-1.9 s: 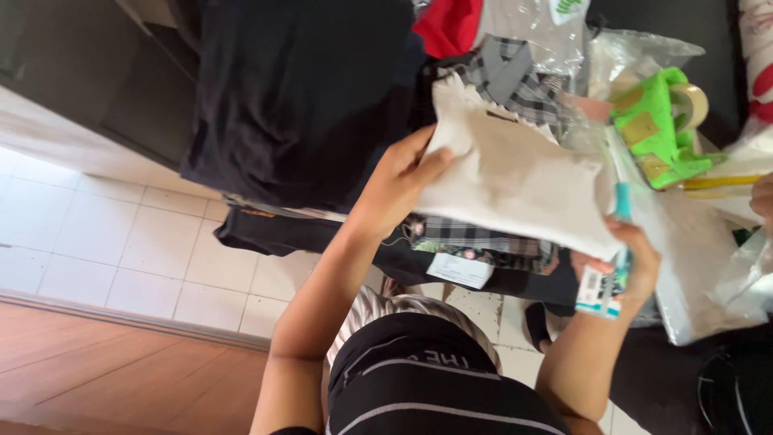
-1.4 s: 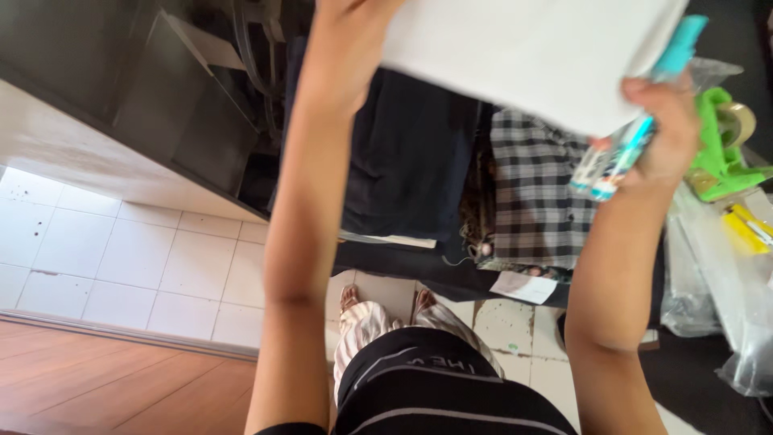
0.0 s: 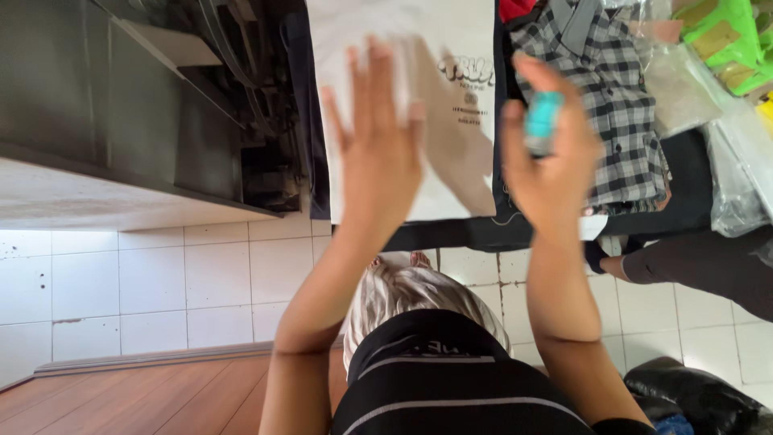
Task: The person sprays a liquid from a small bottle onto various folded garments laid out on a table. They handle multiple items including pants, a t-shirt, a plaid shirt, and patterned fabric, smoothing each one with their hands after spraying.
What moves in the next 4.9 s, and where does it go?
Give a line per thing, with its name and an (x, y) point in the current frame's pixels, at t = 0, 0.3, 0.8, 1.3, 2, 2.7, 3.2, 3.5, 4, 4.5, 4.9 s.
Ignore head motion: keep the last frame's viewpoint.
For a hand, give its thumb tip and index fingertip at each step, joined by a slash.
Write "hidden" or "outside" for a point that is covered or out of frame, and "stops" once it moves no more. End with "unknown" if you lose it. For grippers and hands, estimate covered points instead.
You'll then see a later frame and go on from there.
small spray bottle with teal cap: (541, 124) (454, 113) (510, 132) (519, 161) (539, 77) (488, 97) (477, 164) (518, 145) (525, 190) (640, 161) (617, 50)
left hand: (402, 115)/(377, 65) (431, 105)/(404, 51) (438, 106)/(410, 48) (437, 35)/outside (395, 112)/(381, 72) (333, 120)/(318, 79) (335, 135)/(318, 93) (361, 155)/(350, 113) (440, 171)/(415, 122) (561, 177)/(549, 128) (541, 175)/(515, 142)
right hand: (508, 115)/(529, 77) (441, 108)/(441, 65) (490, 110)/(493, 88) (517, 123)/(503, 107) (556, 37)/(523, 79) (453, 76)/(468, 94) (446, 152)/(468, 161) (491, 126)/(504, 142) (507, 168)/(511, 183) (607, 115)/(619, 136) (605, 32)/(605, 47)

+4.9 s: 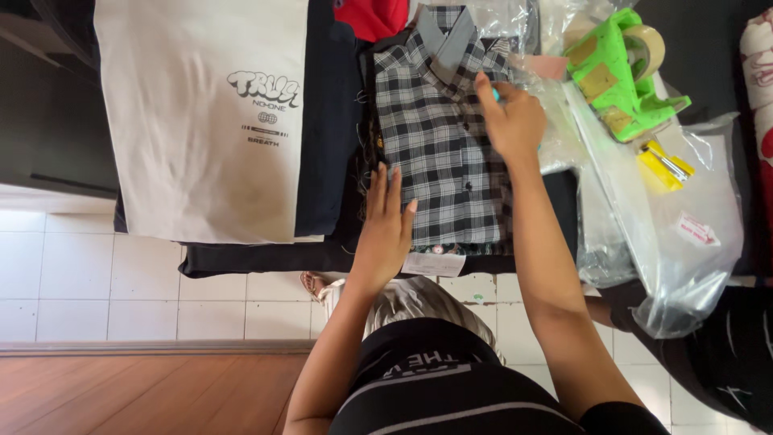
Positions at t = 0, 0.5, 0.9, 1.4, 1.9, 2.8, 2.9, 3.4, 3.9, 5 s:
small spray bottle with teal cap: (496, 97) (498, 154) (485, 216) (520, 230) (520, 217) (501, 245) (500, 239) (511, 97) (350, 57) (290, 240)
folded grey plaid shirt: (443, 135) (443, 135) (443, 135) (443, 135) (443, 135) (436, 148) (434, 144) (409, 35) outside (176, 108)
left hand: (414, 203)/(395, 169) (383, 202)/(381, 176) (381, 208)/(384, 181) (383, 208)/(387, 182) (394, 217)/(381, 195) (398, 202)/(388, 189) (402, 195)/(383, 174) (333, 39)/(322, 8) outside (115, 185)/(98, 148)
right hand: (481, 79)/(491, 93) (480, 133)/(485, 138) (466, 199)/(476, 209) (510, 206)/(502, 230) (535, 191)/(513, 220) (497, 211)/(497, 215) (498, 210)/(501, 206) (510, 58)/(514, 52) (330, 20)/outside (272, 210)/(284, 197)

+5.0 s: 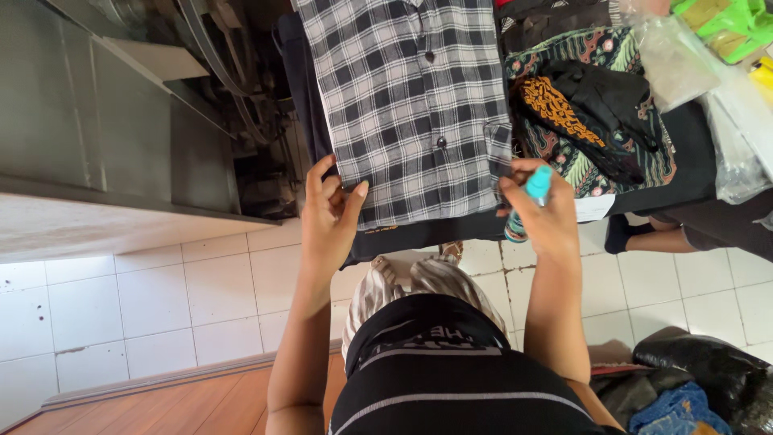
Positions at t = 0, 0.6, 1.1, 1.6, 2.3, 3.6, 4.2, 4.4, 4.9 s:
small spray bottle with teal cap: (528, 205) (516, 138) (530, 147) (535, 212) (545, 186) (532, 109) (536, 81) (560, 93) (522, 141)
folded grey plaid shirt: (411, 97) (439, 70) (439, 70) (439, 70) (484, 72) (511, 64) (517, 71) stops
left hand: (365, 184)/(335, 153) (496, 133)/(489, 74) (506, 125)/(495, 76) (524, 132)/(516, 88) (513, 148)/(532, 80) (491, 151)/(506, 86) (463, 173)/(511, 127) (500, 190)/(509, 125) (489, 130)/(477, 78)
right hand: (502, 180)/(507, 166) (496, 124)/(505, 84) (514, 127)/(518, 103) (515, 193)/(518, 165) (526, 155)/(525, 141) (515, 78)/(508, 70) (508, 62)/(508, 60) (528, 80)/(536, 58) (496, 121)/(510, 86)

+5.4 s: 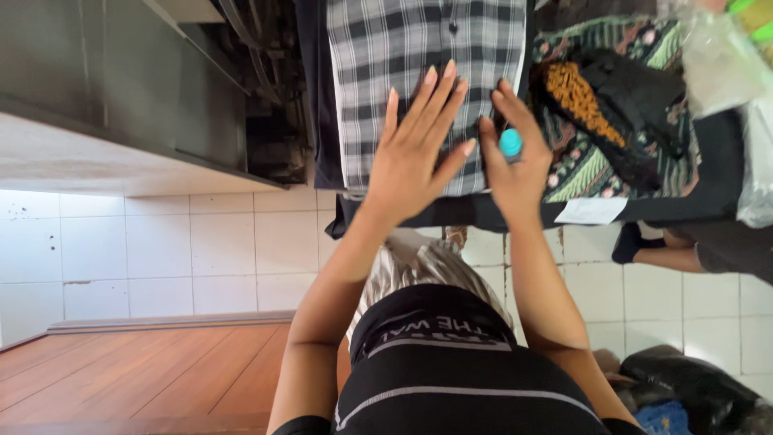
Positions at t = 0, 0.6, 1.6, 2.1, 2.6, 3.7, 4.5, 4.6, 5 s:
small spray bottle with teal cap: (511, 145) (511, 193) (524, 194) (530, 207) (655, 186) (608, 131) outside outside (629, 108)
black face mask: (634, 97) (634, 97) (634, 97) (634, 97) (634, 97) (587, 78) outside outside outside
left hand: (465, 141)/(458, 84) (329, 159)/(314, 145) (336, 168)/(334, 135) (493, 128)/(477, 67) (551, 206)/(541, 165) (587, 155)/(559, 111) (575, 124)/(568, 94) stops
right hand: (490, 123)/(503, 97) (507, 166)/(517, 151) (505, 182)/(507, 178) (518, 186)/(535, 173) (630, 165)/(650, 145) (606, 152)/(608, 83) (706, 11)/outside (695, 3)/outside (602, 114)/(626, 71)

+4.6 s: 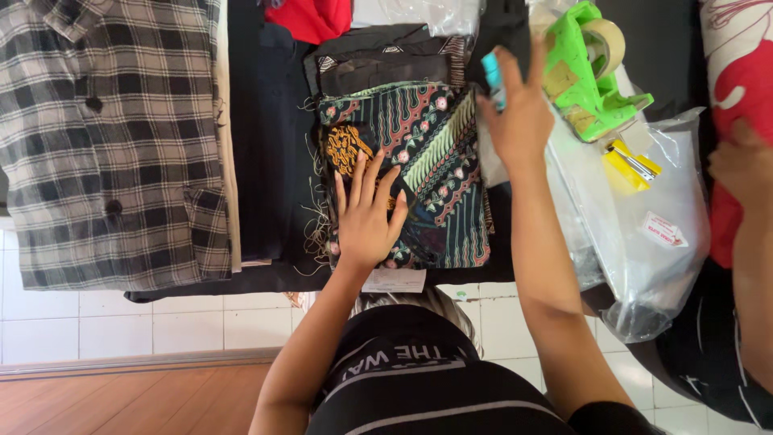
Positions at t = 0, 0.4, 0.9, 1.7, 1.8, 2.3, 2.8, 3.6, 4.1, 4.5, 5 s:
small spray bottle with teal cap: (495, 82) (433, 181) (412, 225) (435, 253) (402, 254) (388, 287) (373, 310) (369, 310) (381, 302) (402, 289) (350, 155)
black face mask: (505, 30) (510, 54) stops
black cloth piece with orange embroidery: (362, 172) (362, 172) (358, 198) (417, 185) (389, 181) (335, 244) stops
white paper receipt: (394, 280) (394, 280) (394, 280) (394, 280) (394, 280) (394, 280) (394, 280) (380, 287) (311, 308) (307, 235) (345, 148)
folded batik patterned fabric: (408, 175) (408, 175) (408, 175) (408, 175) (374, 199) (376, 197) (377, 193) (388, 182) (385, 180) (379, 168) (379, 168)
left hand: (401, 197)/(394, 170) (398, 195)/(393, 168) (356, 206)/(353, 180) (338, 274)/(310, 242) (340, 272)/(316, 239) (356, 254)/(340, 217) (355, 279)/(330, 255) (376, 290)/(343, 245) (297, 328)/(278, 287) (306, 282)/(274, 234) (348, 201)/(293, 142)
right hand: (481, 103)/(499, 54) (415, 191)/(429, 156) (400, 219)/(421, 182) (431, 210)/(458, 178) (406, 213)/(430, 180) (398, 234)/(409, 216) (378, 256)/(398, 226) (385, 258)/(395, 225) (387, 260)/(391, 234) (399, 237)/(405, 204) (366, 144)/(365, 98)

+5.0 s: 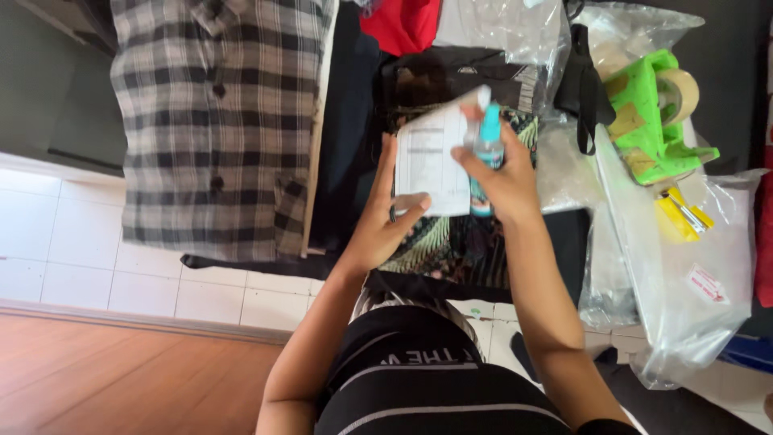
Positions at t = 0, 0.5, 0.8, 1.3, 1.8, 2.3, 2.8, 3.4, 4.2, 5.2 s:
small spray bottle with teal cap: (486, 161) outside outside (503, 183) (501, 166) (590, 216) (587, 234) stops
black cloth piece with orange embroidery: (483, 236) (483, 236) (483, 236) (483, 236) (483, 236) (483, 236) (476, 165) (550, 185) (562, 160) (562, 160)
white paper receipt: (432, 155) outside (401, 36) (401, 36) (401, 36) (401, 36) hidden hidden hidden hidden
folded batik patterned fabric: (453, 224) (453, 224) (453, 224) (453, 224) (453, 224) (453, 224) (453, 224) (453, 224) (453, 224) (457, 180)
left hand: (429, 203)/(394, 139) (436, 180)/(413, 128) (427, 189)/(414, 145) (431, 218)/(415, 174) (436, 185)/(429, 149) (428, 180)/(428, 149) (410, 194)/(414, 172) (408, 257)/(402, 220) (382, 256)/(376, 224) (449, 292)/(466, 286)
right hand: (455, 156)/(467, 115) outside (441, 47)/(455, 8) (481, 204)/(500, 180) (484, 165)/(508, 145) (555, 206)/(619, 198) (462, 219)/(474, 185) (541, 235)/(562, 208) (518, 224)/(526, 207) (533, 226)/(552, 211)

